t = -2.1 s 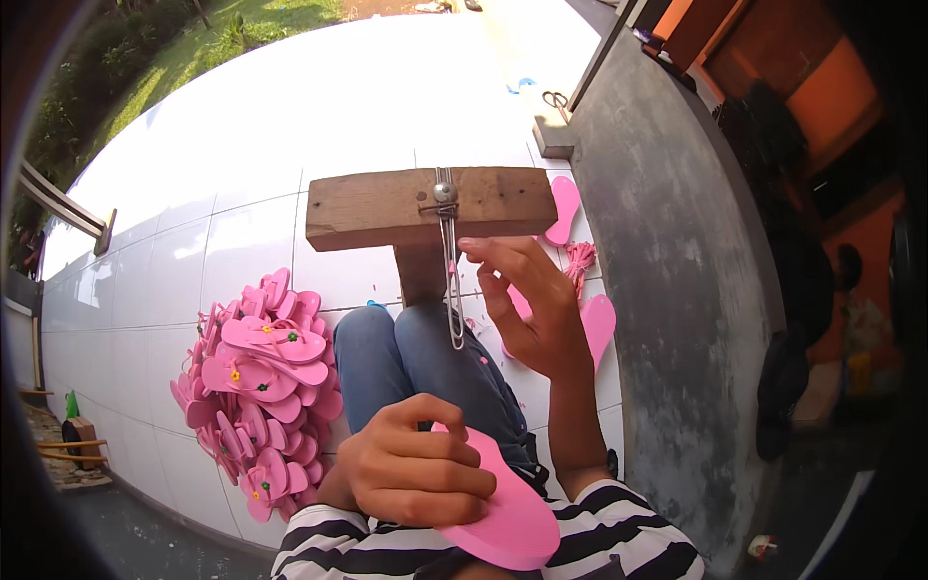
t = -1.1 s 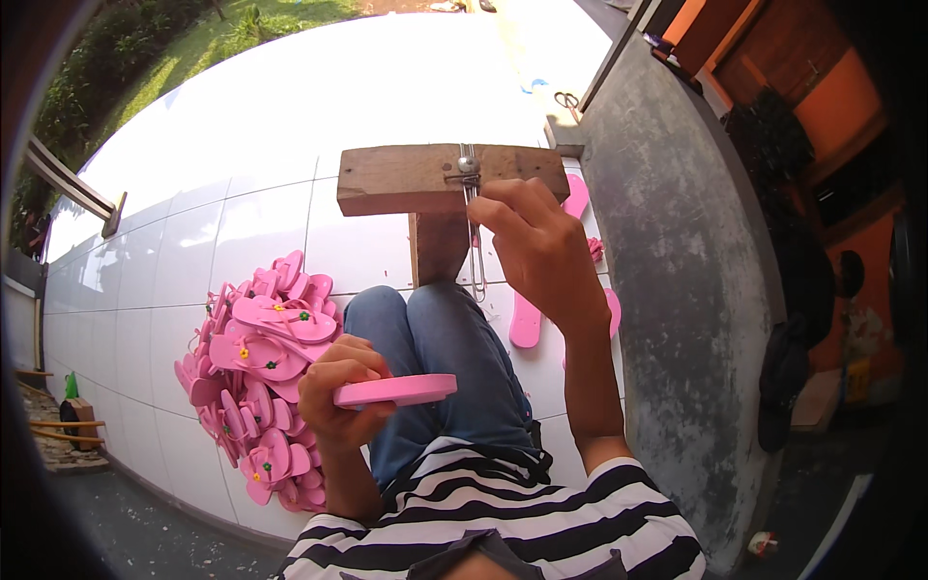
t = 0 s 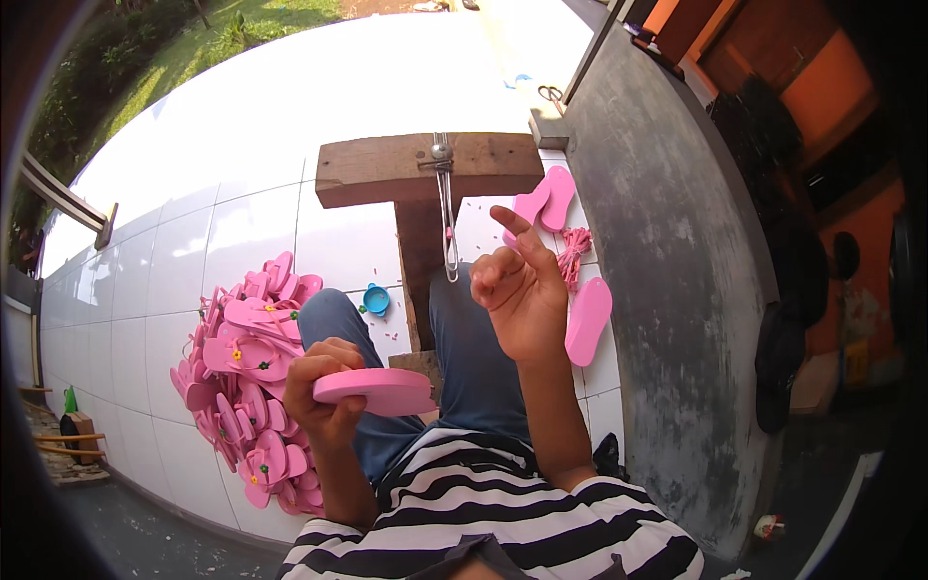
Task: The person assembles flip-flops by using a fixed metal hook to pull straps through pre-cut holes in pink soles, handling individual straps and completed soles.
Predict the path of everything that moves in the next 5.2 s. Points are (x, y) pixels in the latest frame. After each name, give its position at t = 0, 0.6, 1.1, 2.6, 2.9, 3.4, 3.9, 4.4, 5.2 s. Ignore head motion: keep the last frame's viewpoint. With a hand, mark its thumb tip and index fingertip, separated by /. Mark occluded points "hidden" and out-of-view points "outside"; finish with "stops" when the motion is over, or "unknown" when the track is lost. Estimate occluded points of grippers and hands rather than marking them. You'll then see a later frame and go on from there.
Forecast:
pink flip-flop sole: (377, 390) (378, 382) (443, 309) (431, 201) (435, 213) (436, 210) (440, 197) stops
pink flip-flop sole: (589, 319) (589, 319) (589, 319) (589, 319) (591, 313) (595, 306) (477, 356) (465, 295) (471, 269)
left hand: (365, 402)/(336, 366) (368, 390)/(340, 359) (441, 328)/(427, 303) (421, 180)/(395, 132) (440, 177)/(407, 137) (436, 174)/(410, 134) (461, 370)/(464, 344) (443, 307)/(430, 283) (460, 273)/(437, 246)
right hand: (538, 248)/(495, 210) (522, 250)/(487, 214) (463, 327)/(469, 296) (476, 204)/(495, 195) (563, 305)/(598, 300) (563, 336)/(607, 325) (466, 375)/(513, 328) (478, 305)/(499, 280) (482, 292)/(513, 240)

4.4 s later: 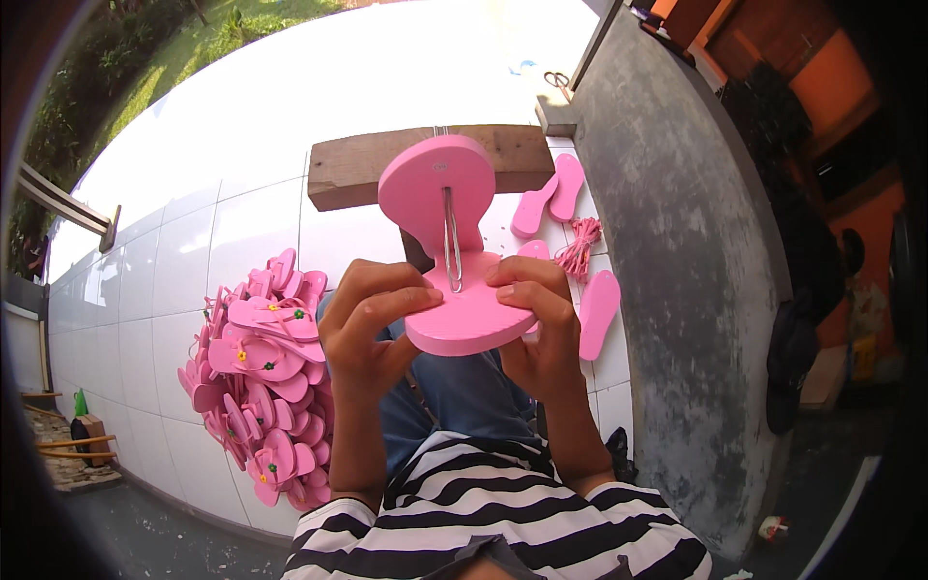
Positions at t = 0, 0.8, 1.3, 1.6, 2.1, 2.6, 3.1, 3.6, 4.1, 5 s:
pink flip-flop sole: (467, 307) (469, 281) (462, 310) (459, 286) (445, 244) (447, 206) stops
left hand: (446, 315)/(429, 292) (462, 281)/(436, 252) (448, 301)/(422, 274) (453, 294)/(425, 261) (437, 204)/(392, 180) (434, 249)/(399, 227) (318, 298)/(315, 284) (325, 290)/(321, 287) (334, 287)/(330, 287) (360, 266)/(358, 265)
right hand: (483, 312)/(504, 288) (486, 300)/(519, 244) (481, 300)/(501, 273) (480, 299)/(507, 260) (467, 226)/(507, 179) (453, 242)/(475, 208) (400, 322)/(400, 308) (392, 319)/(387, 294) (391, 319)/(388, 293) (459, 332)/(434, 297)

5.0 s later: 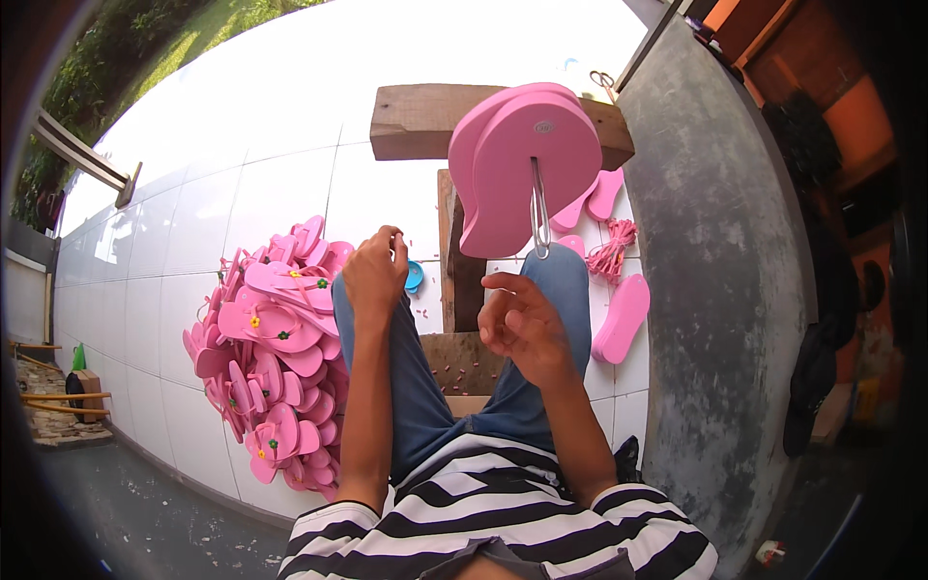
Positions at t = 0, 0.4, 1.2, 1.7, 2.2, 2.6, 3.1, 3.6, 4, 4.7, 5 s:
left hand: (397, 238)/(394, 237) (434, 233)/(429, 232) (441, 230)/(438, 231) (441, 231)/(437, 230) (388, 243)/(383, 241) (350, 264)/(343, 264) (353, 293)/(344, 284) (434, 341)/(424, 323) (429, 342)/(418, 325) (419, 346)/(409, 332) (423, 345)/(415, 333)
right hand: (509, 313)/(484, 274) (559, 266)/(550, 219) (527, 283)/(544, 217) (558, 278)/(544, 216) (510, 251)/(515, 192) (527, 258)/(538, 235) (458, 303)/(471, 291) (481, 290)/(476, 279) (614, 266)/(610, 261) (602, 254)/(613, 259) (610, 258)/(605, 263)

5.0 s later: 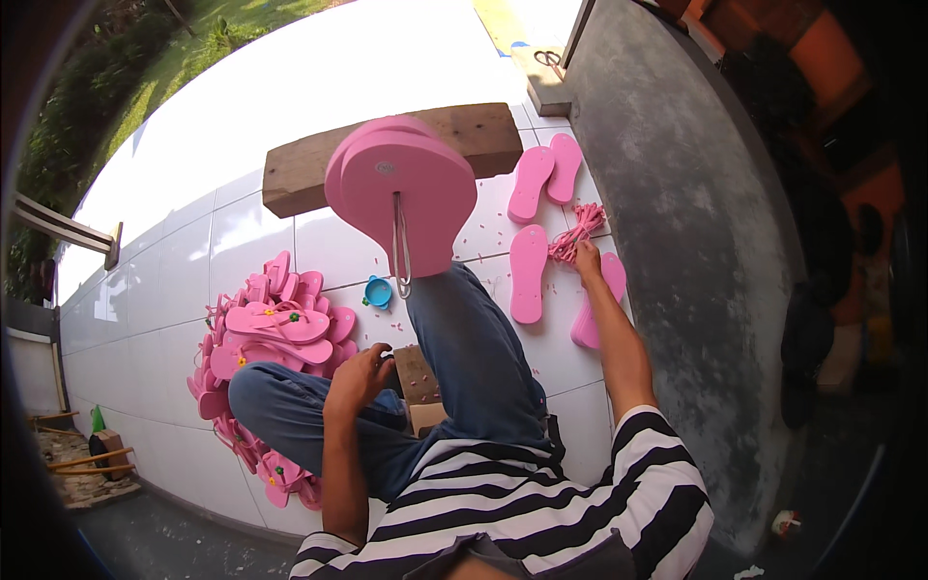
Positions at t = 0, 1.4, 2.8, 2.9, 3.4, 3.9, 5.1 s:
bundle of pink straps: (577, 233) (560, 287) (564, 331) (555, 325) (546, 312) (566, 328) (542, 333)
left hand: (393, 362)/(386, 351) (573, 300)/(555, 275) (582, 333)/(579, 306) (577, 319)/(576, 296) (555, 267)/(563, 277) (528, 240)/(524, 265) (534, 248)/(531, 248)
right hand: (579, 240)/(575, 246) (605, 286)/(595, 288) (624, 313)/(619, 330) (701, 319)/(690, 341) (582, 312)/(584, 293) (582, 327)/(579, 311) (527, 333)/(542, 335)

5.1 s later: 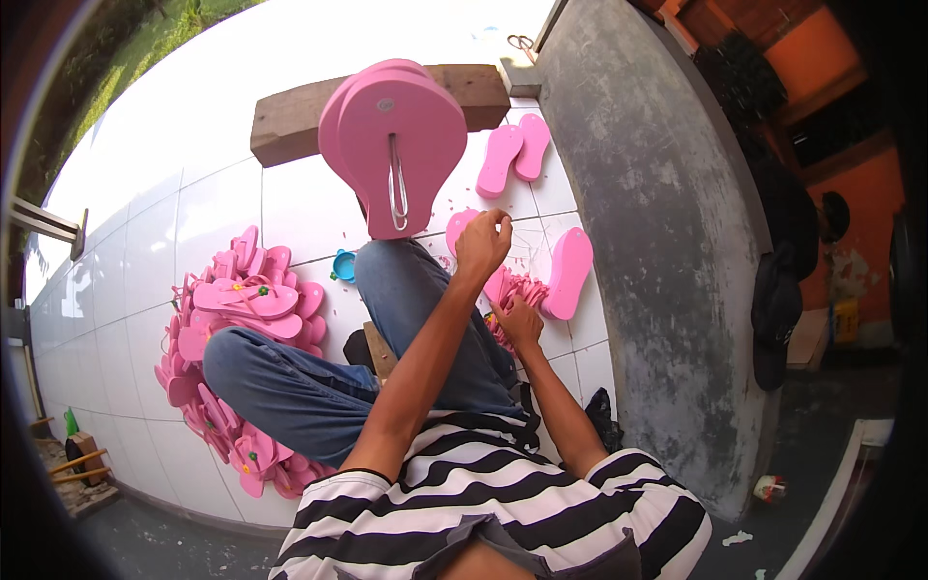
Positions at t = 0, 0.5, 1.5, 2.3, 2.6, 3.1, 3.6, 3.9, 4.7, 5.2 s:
bundle of pink straps: (516, 302) (518, 334) stops
pink flip-flop strap: hidden (551, 267) (523, 274) (548, 359) (492, 316) (433, 292) (471, 226) (453, 283) (432, 217) (469, 222)
pink flip-flop strap: hidden (538, 264) (437, 349) (231, 378) (354, 319) (376, 359) stops
left hand: (509, 217)/(505, 218) (519, 238)/(518, 230) (511, 268)/(515, 293) (222, 329)/(236, 353) (303, 276)/(325, 307) (428, 300)/(444, 285) (362, 125)/(343, 78) (452, 295)/(432, 259) (369, 128)/(353, 79) (365, 123)/(366, 82)
right hand: (498, 305)/(513, 309) (537, 289)/(535, 284) (520, 291)/(511, 277) (545, 361)/(543, 368) (425, 317)/(423, 311) (428, 304)/(420, 274) (463, 230)/(458, 165) (451, 291)/(437, 213) (433, 224)/(434, 208) (429, 208)/(425, 192)

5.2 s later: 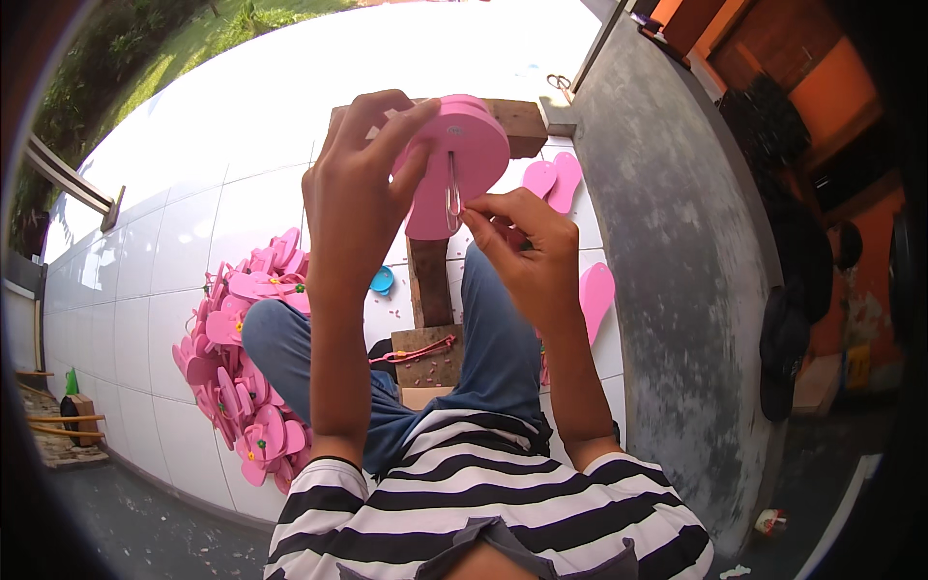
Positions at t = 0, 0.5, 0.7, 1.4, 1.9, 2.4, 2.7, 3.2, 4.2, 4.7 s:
pink flip-flop sole: (451, 168) (449, 180) (457, 196) (475, 346) (446, 280) (508, 270) (483, 268) (477, 175) (468, 166) (468, 166)
pink flip-flop strap: (505, 235) (590, 247) (488, 251) (496, 413) (446, 337) (486, 292) (565, 208) (554, 174) (496, 279) (476, 254)
left hand: (427, 142)/(431, 108) (438, 166)/(434, 138) (429, 190)/(421, 160) (458, 338)/(443, 314) (430, 301)/(400, 278) (417, 296)/(405, 263) (446, 273)/(435, 253) (447, 188)/(430, 174) (415, 298)/(418, 276) (485, 323)/(498, 304)
right hand: (472, 220)/(470, 206) (485, 219)/(479, 205) (483, 209)/(496, 178) (477, 340)/(497, 313) (467, 331)/(437, 330) (497, 284)/(514, 248) (471, 279)/(493, 245) (466, 208)/(505, 173) (536, 279)/(538, 262) (486, 235)/(473, 229)

